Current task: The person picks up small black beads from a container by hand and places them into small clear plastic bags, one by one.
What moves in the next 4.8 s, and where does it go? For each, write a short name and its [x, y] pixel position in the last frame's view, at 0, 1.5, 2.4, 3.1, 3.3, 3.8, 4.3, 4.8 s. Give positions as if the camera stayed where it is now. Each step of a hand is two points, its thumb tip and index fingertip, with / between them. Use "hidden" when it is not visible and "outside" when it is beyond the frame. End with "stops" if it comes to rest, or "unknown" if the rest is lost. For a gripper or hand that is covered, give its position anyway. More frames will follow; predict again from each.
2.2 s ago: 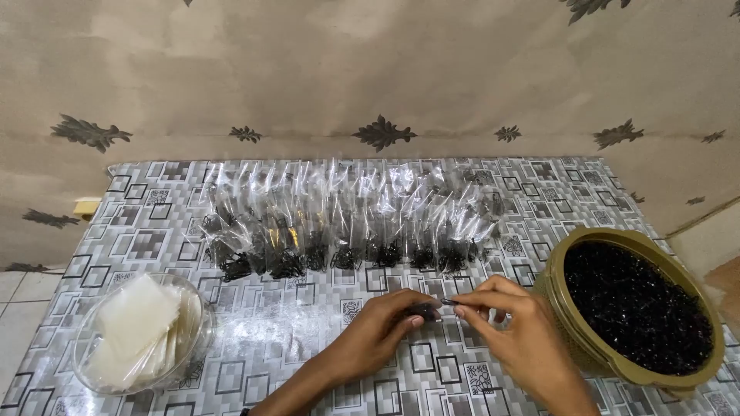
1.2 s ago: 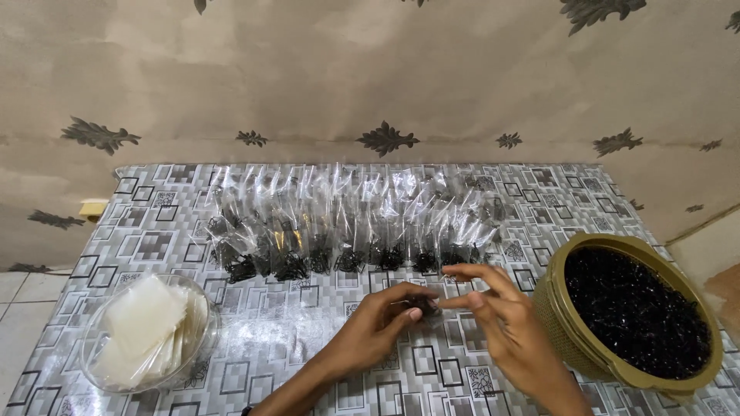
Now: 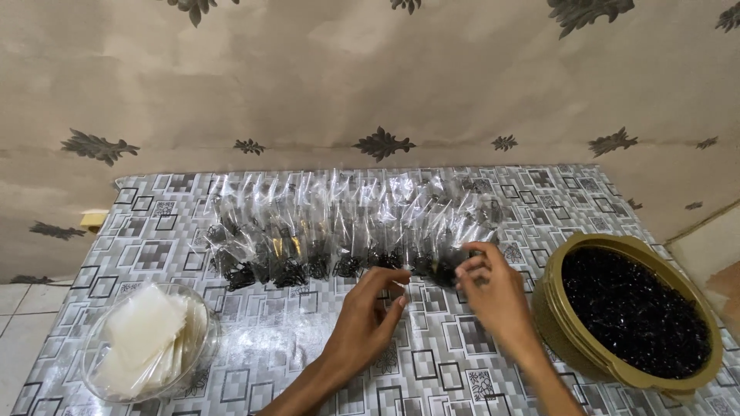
small clear plastic bag: hidden [151, 320] [407, 284] [399, 294] [407, 313] [412, 308] [415, 305] [398, 298]
left hand: [406, 301]/[409, 278] [174, 337]/[162, 319] [401, 292]/[406, 291] [409, 312]/[406, 309] [413, 323]/[407, 319] [414, 317]/[413, 309] [412, 316]/[414, 314] [399, 316]/[401, 313]
right hand: [462, 280]/[462, 250] [436, 288]/[428, 270] [430, 297]/[426, 285] [394, 328]/[403, 297] [394, 342]/[397, 304] [407, 327]/[404, 287] [420, 318]/[418, 278] [418, 331]/[398, 297]

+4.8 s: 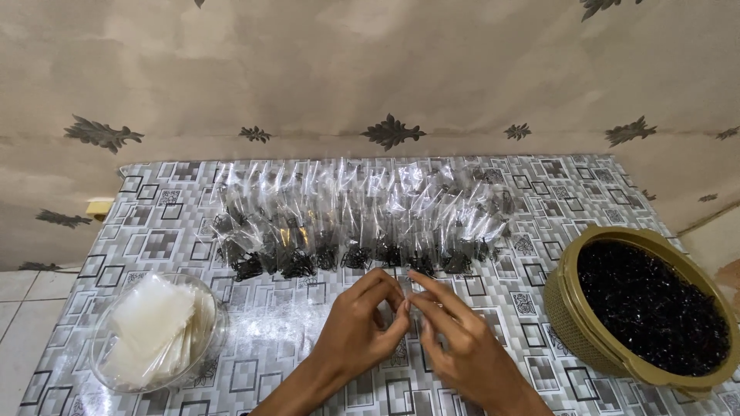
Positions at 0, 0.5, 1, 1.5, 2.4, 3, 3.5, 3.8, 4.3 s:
small clear plastic bag: [406, 291] [423, 278] [424, 297] [429, 294] [434, 296] [433, 303] [431, 296] [431, 307] [435, 306]
left hand: [406, 309]/[408, 307] [407, 297]/[414, 256] [413, 310]/[420, 259] [417, 317]/[425, 256] [418, 311]/[426, 273] [417, 308]/[426, 276] [421, 309]/[442, 279] [423, 317]/[440, 289] [421, 320]/[435, 293]
right hand: [425, 325]/[405, 291] [447, 296]/[436, 288] [435, 310]/[412, 284] [431, 309]/[407, 296] [431, 317]/[409, 302] [423, 323]/[405, 304] [432, 333]/[414, 303] [430, 332]/[413, 310] [425, 333]/[405, 317]

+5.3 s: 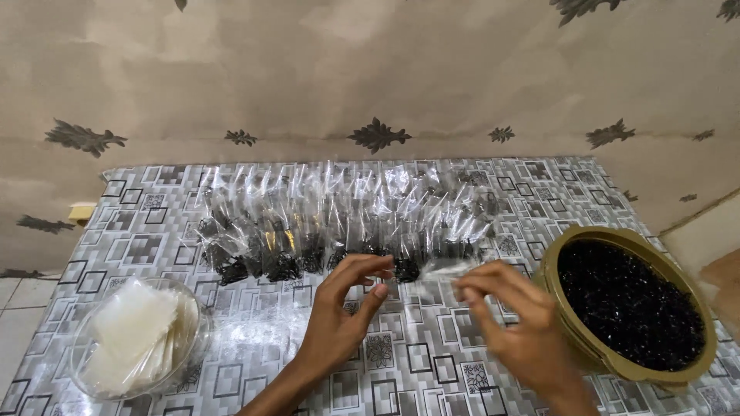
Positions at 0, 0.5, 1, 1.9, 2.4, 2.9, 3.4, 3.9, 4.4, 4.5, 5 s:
small clear plastic bag: [445, 275] [406, 309] [394, 286] [393, 291] [398, 297] [411, 317] [414, 320] [411, 320] [397, 303] [391, 297] [389, 295]
pinch of black beads: hidden hidden hidden [603, 270] [559, 262] [426, 316] [431, 317] [424, 310] hidden hidden hidden
left hand: [387, 286]/[392, 259] [406, 313]/[408, 294] [387, 292]/[394, 281] [395, 299]/[398, 283] [398, 307]/[404, 289] [407, 322]/[417, 307] [407, 326]/[419, 309] [408, 323]/[419, 306] [396, 306]/[406, 293] [388, 297]/[397, 285] [389, 296]/[393, 284]
right hand: [464, 297]/[456, 290] [411, 331]/[410, 319] [553, 256]/[552, 246] [607, 271]/[611, 260] [569, 271]/[570, 253] [432, 325]/[423, 307] [432, 331]/[423, 307] [449, 314]/[439, 300] [546, 266]/[554, 250] [584, 269]/[594, 255] [591, 272]/[596, 261]

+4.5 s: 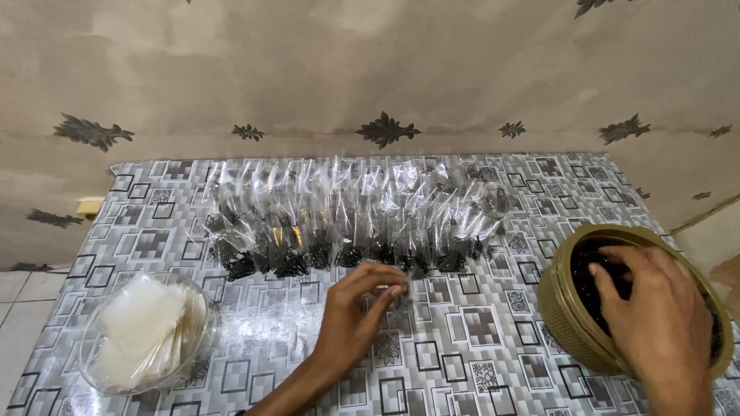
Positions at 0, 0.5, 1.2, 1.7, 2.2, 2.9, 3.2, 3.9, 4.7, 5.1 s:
small clear plastic bag: [399, 295] [397, 293] [397, 298] [408, 310] [413, 316] [413, 312] [417, 304] [425, 319] stops
pinch of black beads: hidden [597, 268] [605, 259] [436, 306] [429, 307] hidden hidden hidden hidden hidden
left hand: [396, 295]/[404, 283] [397, 294]/[401, 282] [399, 297]/[405, 282] [411, 312]/[420, 298] [412, 317]/[423, 304] [405, 295]/[422, 291] [412, 314]/[425, 295] [417, 322]/[436, 311] [426, 349]/[440, 304] [424, 339]/[439, 303]
right hand: [596, 269]/[607, 255] [604, 272]/[608, 262] [610, 260]/[616, 255] [445, 315]/[438, 300] [452, 310]/[443, 291] [432, 324]/[429, 310] [436, 303]/[427, 303] [435, 309]/[432, 347] [439, 304]/[408, 332] [445, 299]/[413, 279]

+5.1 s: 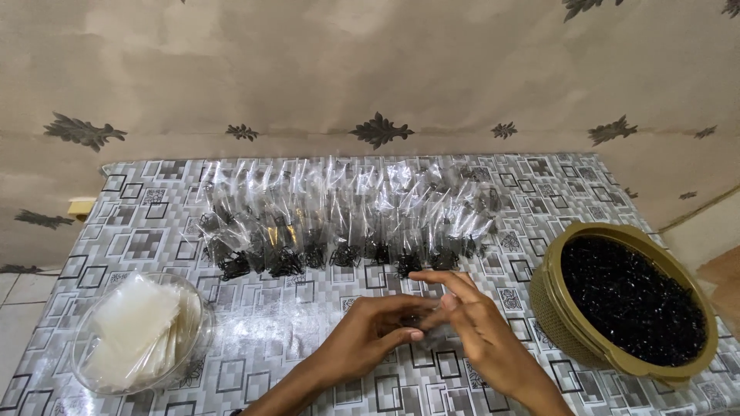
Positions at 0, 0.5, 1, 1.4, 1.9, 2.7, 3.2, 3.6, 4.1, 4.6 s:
small clear plastic bag: [423, 321] [417, 315] [415, 314] [415, 311] [417, 311] [407, 302] [412, 308] stops
single small black bead: hidden hidden hidden [471, 344] [471, 344] [454, 310] [446, 293] hidden hidden hidden
left hand: [422, 336]/[437, 301] [415, 322]/[430, 303] [415, 321]/[429, 298] [410, 317]/[426, 296] [412, 317]/[427, 291] [404, 303]/[420, 279] [411, 315]/[430, 291] [409, 315]/[429, 292] [404, 308]/[423, 282] [403, 310]/[425, 287]
right hand: [443, 296]/[411, 277] [459, 286]/[427, 269] [460, 287]/[426, 274] [480, 278]/[443, 300] [470, 286]/[434, 303] [465, 343]/[457, 341] [454, 298]/[456, 284] [472, 289]/[459, 273] [581, 286]/[574, 274] [586, 254]/[588, 244]

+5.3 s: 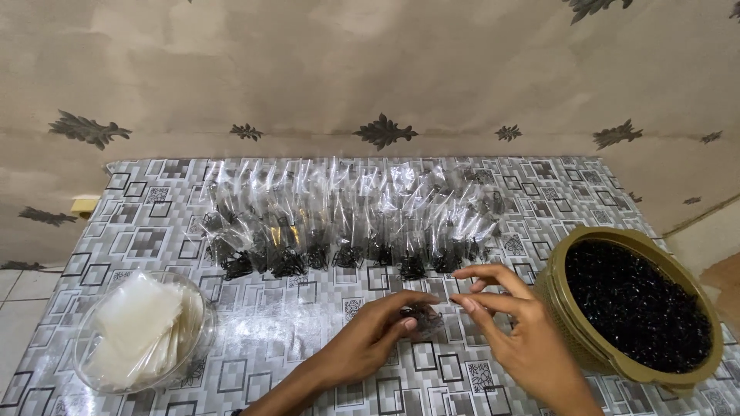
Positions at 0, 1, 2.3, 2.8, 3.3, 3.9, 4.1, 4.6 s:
small clear plastic bag: [422, 319] [418, 315] [492, 249] [478, 249] stops
small clear plastic bag: hidden hidden hidden hidden hidden [152, 319] [145, 305] [351, 334]
left hand: [415, 321]/[436, 301] [414, 325]/[438, 304] [412, 313]/[421, 295] [411, 311]/[422, 297] [250, 294]/[274, 256] [164, 345]/[164, 311] [154, 336]/[152, 317] [342, 336]/[346, 306]
right hand: [460, 309]/[444, 302] [457, 299]/[428, 284] [489, 246]/[489, 231] [477, 248]/[479, 236] [434, 284]/[430, 272] [389, 329]/[380, 324] [390, 328]/[380, 325] [364, 360]/[362, 309]

